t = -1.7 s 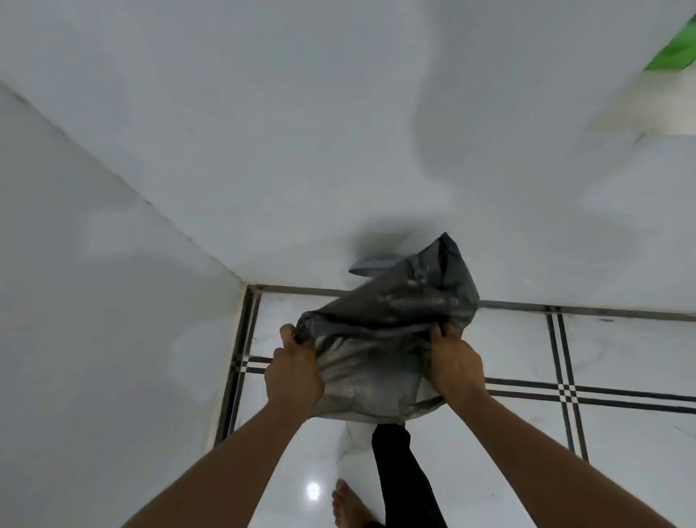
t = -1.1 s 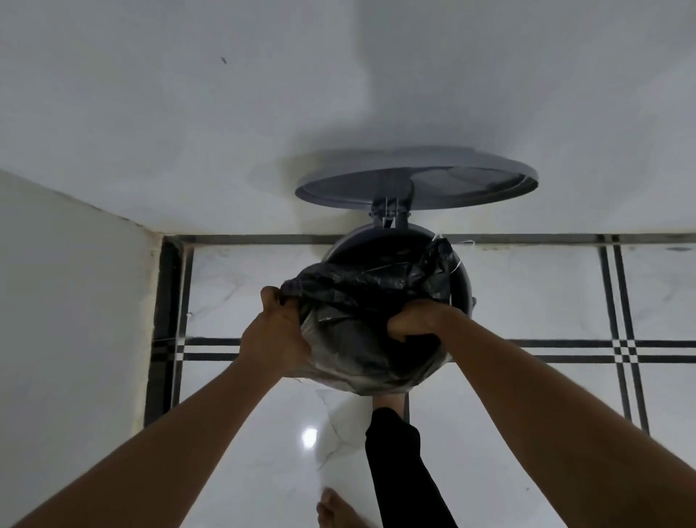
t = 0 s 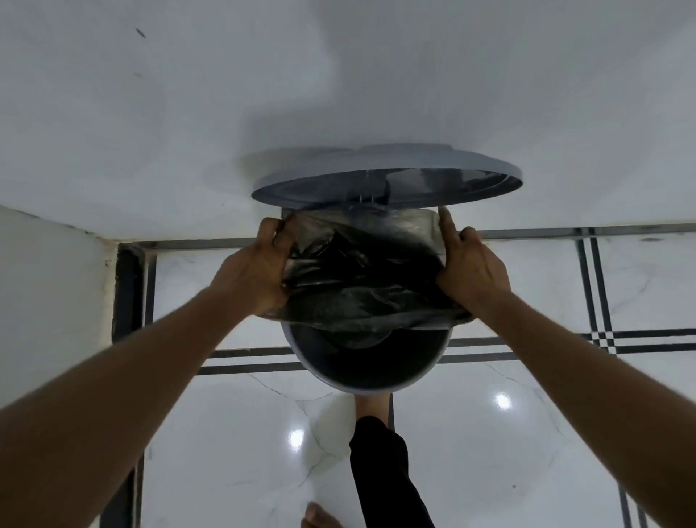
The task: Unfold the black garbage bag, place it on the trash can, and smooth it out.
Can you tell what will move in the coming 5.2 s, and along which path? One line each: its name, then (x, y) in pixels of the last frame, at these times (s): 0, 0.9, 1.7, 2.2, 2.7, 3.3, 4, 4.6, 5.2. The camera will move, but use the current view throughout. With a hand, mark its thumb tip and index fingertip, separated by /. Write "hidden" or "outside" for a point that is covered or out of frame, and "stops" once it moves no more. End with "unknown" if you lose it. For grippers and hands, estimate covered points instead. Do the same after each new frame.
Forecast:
black garbage bag: (365, 270) (372, 272) (375, 289) (375, 291) (370, 306) (371, 303) (371, 306) stops
left hand: (280, 294)/(290, 216) (312, 221)/(320, 209) (287, 319)/(296, 308) (305, 301)/(304, 309) (287, 364)/(281, 351) (325, 378)/(314, 356) (323, 382)/(317, 374) (328, 387)/(325, 378) (341, 390)/(330, 370)
right hand: (442, 267)/(445, 205) (444, 241)/(419, 232) (448, 282)/(433, 281) (441, 331)/(438, 320) (458, 359)/(448, 343) (450, 354)/(449, 354) (446, 348)/(439, 352) (422, 338)/(421, 331) (433, 340)/(437, 352)

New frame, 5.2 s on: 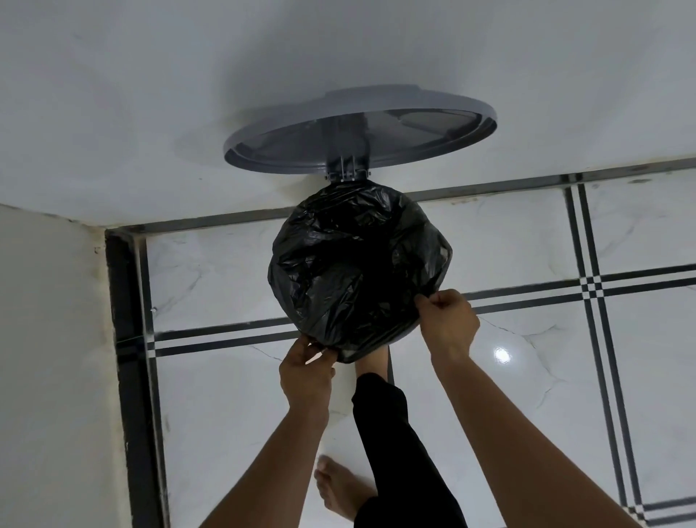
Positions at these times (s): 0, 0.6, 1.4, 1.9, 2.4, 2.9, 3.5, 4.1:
left hand: (336, 348)/(324, 331) (303, 325)/(307, 323) (284, 318)/(290, 308) (273, 296)/(292, 297) (275, 294)/(288, 295) (281, 294)/(284, 296) (281, 294)/(288, 295) (276, 288)/(285, 290)
right hand: (419, 294)/(424, 305) (439, 289)/(435, 288) (439, 276)/(433, 277) (428, 248)/(418, 240) (333, 278)/(338, 280) (349, 289)/(355, 292) (343, 274)/(349, 263) (345, 294)/(349, 280)

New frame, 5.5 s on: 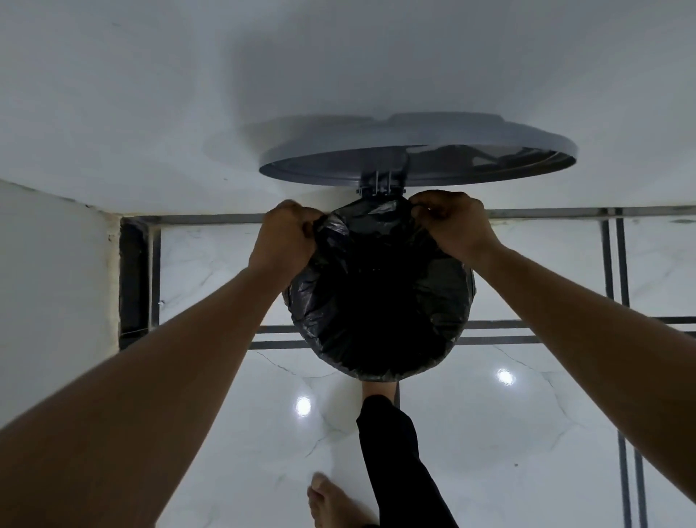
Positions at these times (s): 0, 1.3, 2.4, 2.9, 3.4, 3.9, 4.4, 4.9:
left hand: (301, 226)/(324, 220) (296, 334)/(293, 314) (341, 372)/(324, 357) (303, 326)/(307, 332) (299, 342)/(307, 326) (299, 330)/(290, 316) (289, 318)/(294, 319) (279, 312)/(305, 313)
right hand: (417, 210)/(408, 203) (474, 309)/(472, 299) (455, 351)/(451, 338) (472, 305)/(466, 301) (475, 297)/(457, 306) (467, 306)/(467, 306) (470, 303)/(458, 306) (478, 289)/(446, 305)

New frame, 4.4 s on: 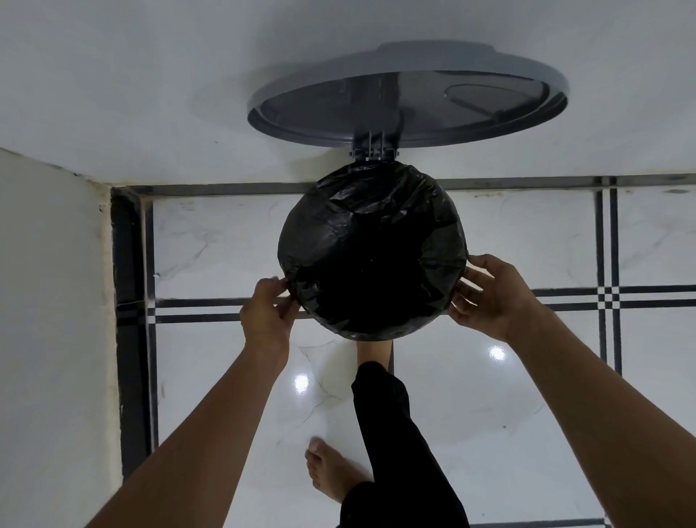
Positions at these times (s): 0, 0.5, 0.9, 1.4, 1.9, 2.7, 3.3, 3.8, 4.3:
black garbage bag: (372, 250) (373, 250) (372, 251) (374, 251) (373, 251) (381, 252) (385, 258) (378, 258) (372, 250)
left hand: (284, 283)/(289, 283) (274, 277)/(300, 278) (277, 276)/(301, 278) (276, 267)/(300, 271) (272, 267)/(300, 272) (269, 263)/(298, 269) (279, 259)/(299, 264) (335, 245)/(340, 228) (299, 180)/(307, 178)
right hand: (462, 266)/(451, 270) (471, 252)/(440, 269) (467, 252)/(438, 271) (468, 263)/(438, 271) (485, 252)/(475, 260) (349, 256)/(355, 261) (336, 272)/(346, 262) (386, 243)/(366, 236) (417, 179)/(406, 167)

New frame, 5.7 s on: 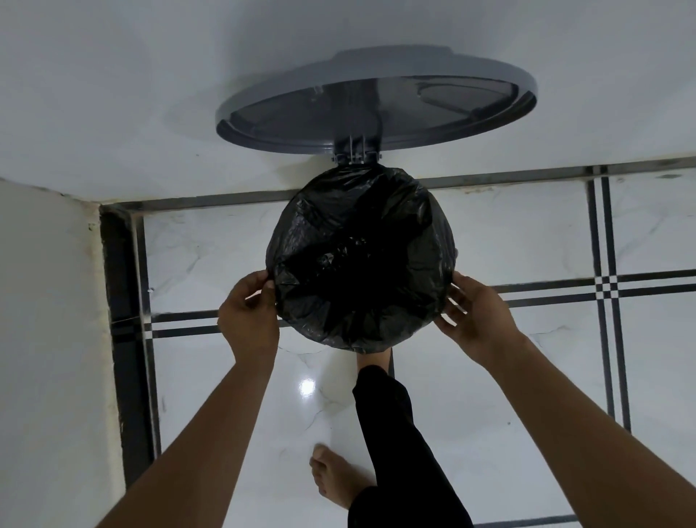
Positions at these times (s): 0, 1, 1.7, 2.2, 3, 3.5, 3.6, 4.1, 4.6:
left hand: (272, 282)/(273, 276) (308, 322)/(297, 318) (287, 314)/(283, 295) (280, 302)/(275, 298) (255, 279)/(280, 283) (251, 278)/(271, 282) (251, 251)/(247, 256) (286, 188)/(292, 186) (297, 184)/(303, 203)
right hand: (449, 279)/(443, 275) (430, 325)/(426, 296) (440, 302)/(439, 285) (448, 279)/(446, 270) (470, 252)/(440, 269) (459, 254)/(442, 274) (465, 239)/(458, 254) (395, 200)/(380, 171) (404, 175)/(400, 167)

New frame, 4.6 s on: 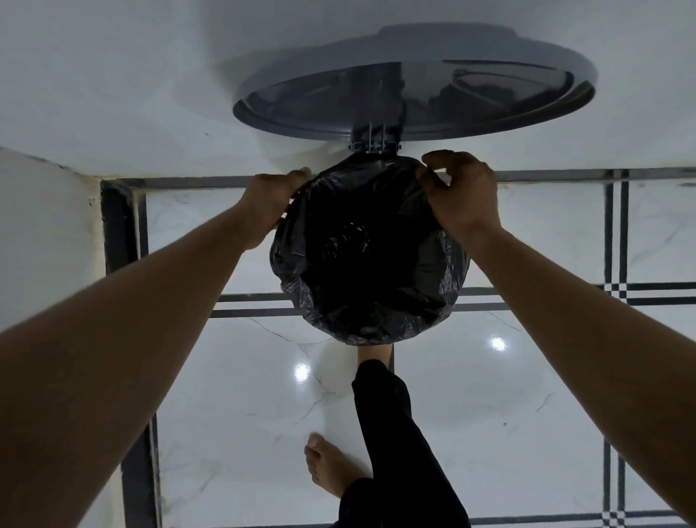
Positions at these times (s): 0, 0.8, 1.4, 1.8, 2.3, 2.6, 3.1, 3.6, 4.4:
black garbage bag: (370, 250) (375, 249) (375, 250) (374, 248) (371, 248) (370, 249) (383, 245) stops
left hand: (311, 171)/(316, 192) (276, 263)/(282, 255) (287, 272)/(293, 281) (284, 291)/(294, 280) (288, 280)/(295, 287) (275, 274)/(296, 278) (284, 267)/(295, 271) (287, 272)/(296, 278) (288, 276)/(297, 278)
right hand: (425, 168)/(421, 159) (477, 256)/(475, 251) (465, 270)/(456, 271) (458, 284)/(453, 286) (470, 275)/(437, 284) (470, 260)/(469, 255) (345, 259)/(351, 254) (355, 267)/(359, 266) (355, 272)/(361, 263)

